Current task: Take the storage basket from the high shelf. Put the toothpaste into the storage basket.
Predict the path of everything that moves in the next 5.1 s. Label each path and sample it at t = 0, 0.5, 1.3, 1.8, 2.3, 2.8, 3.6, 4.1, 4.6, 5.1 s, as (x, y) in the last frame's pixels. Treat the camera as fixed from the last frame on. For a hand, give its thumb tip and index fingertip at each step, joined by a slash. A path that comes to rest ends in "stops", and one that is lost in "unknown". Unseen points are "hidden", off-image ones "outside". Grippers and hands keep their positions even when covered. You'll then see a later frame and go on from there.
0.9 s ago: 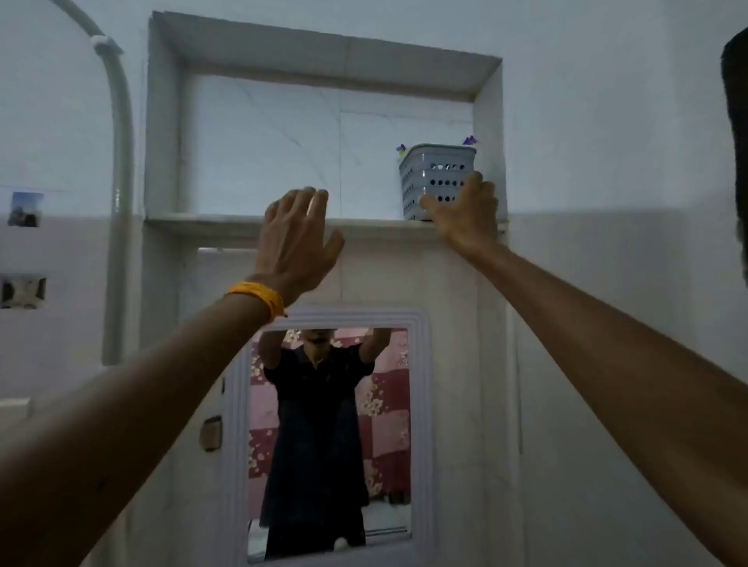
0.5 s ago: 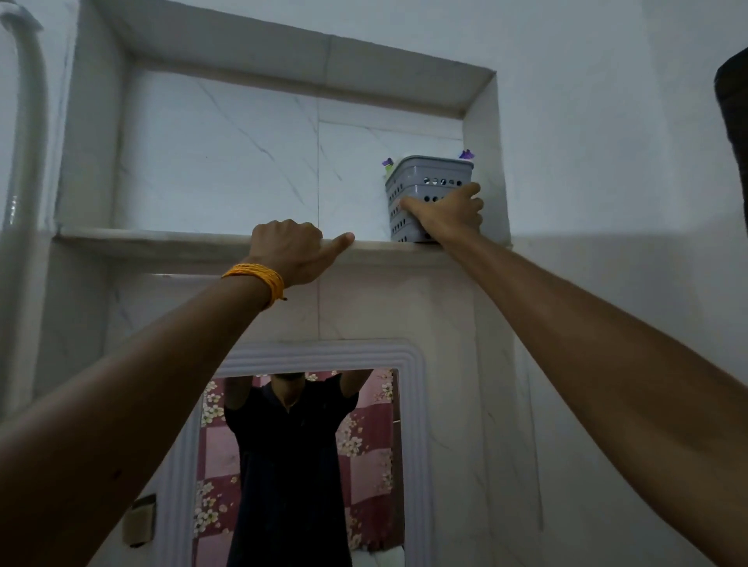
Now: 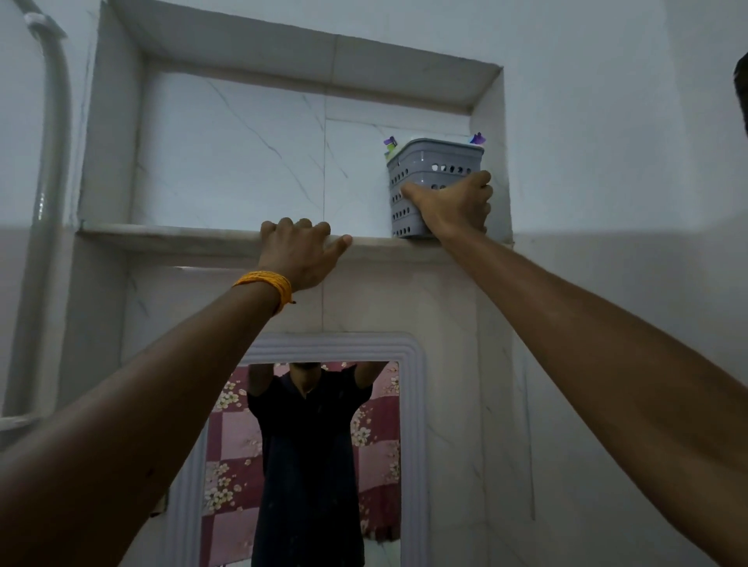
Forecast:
gray perforated storage basket: (434, 189) (433, 249) outside outside outside outside outside outside outside outside
left hand: (344, 239)/(316, 248) (319, 350)/(300, 318) outside outside outside outside outside outside outside outside
right hand: (402, 185)/(470, 180) (395, 255)/(473, 232) outside outside outside outside outside outside outside outside

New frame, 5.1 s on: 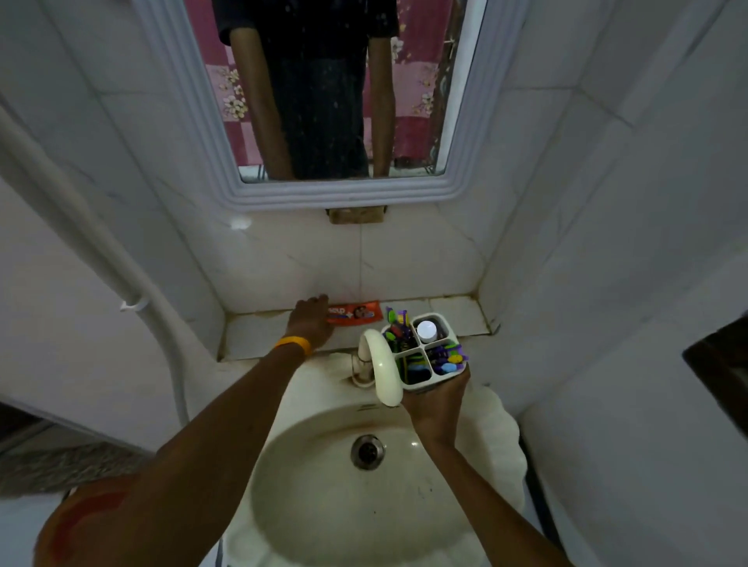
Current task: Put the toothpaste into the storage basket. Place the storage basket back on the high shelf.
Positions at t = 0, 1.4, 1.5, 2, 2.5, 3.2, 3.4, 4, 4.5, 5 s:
gray perforated storage basket: (427, 357) (426, 358) (425, 358) (429, 359) (451, 308) outside outside hidden hidden hidden
purple and red toothpaste tube with white cap: (428, 333) (426, 333) (426, 333) (428, 333) (454, 270) outside hidden hidden hidden hidden
orange-red toothpaste tube with red cap: (348, 313) (414, 364) (414, 367) (414, 377) (442, 308) outside hidden hidden hidden hidden
left hand: (329, 326)/(322, 299) (419, 341)/(397, 337) (425, 348)/(401, 340) (415, 349)/(407, 348) (405, 250)/(390, 258) outside unknown
right hand: (386, 390)/(443, 351) (385, 387)/(444, 348) (385, 384)/(444, 349) (389, 379)/(448, 354) (414, 322)/(475, 290) outside unknown

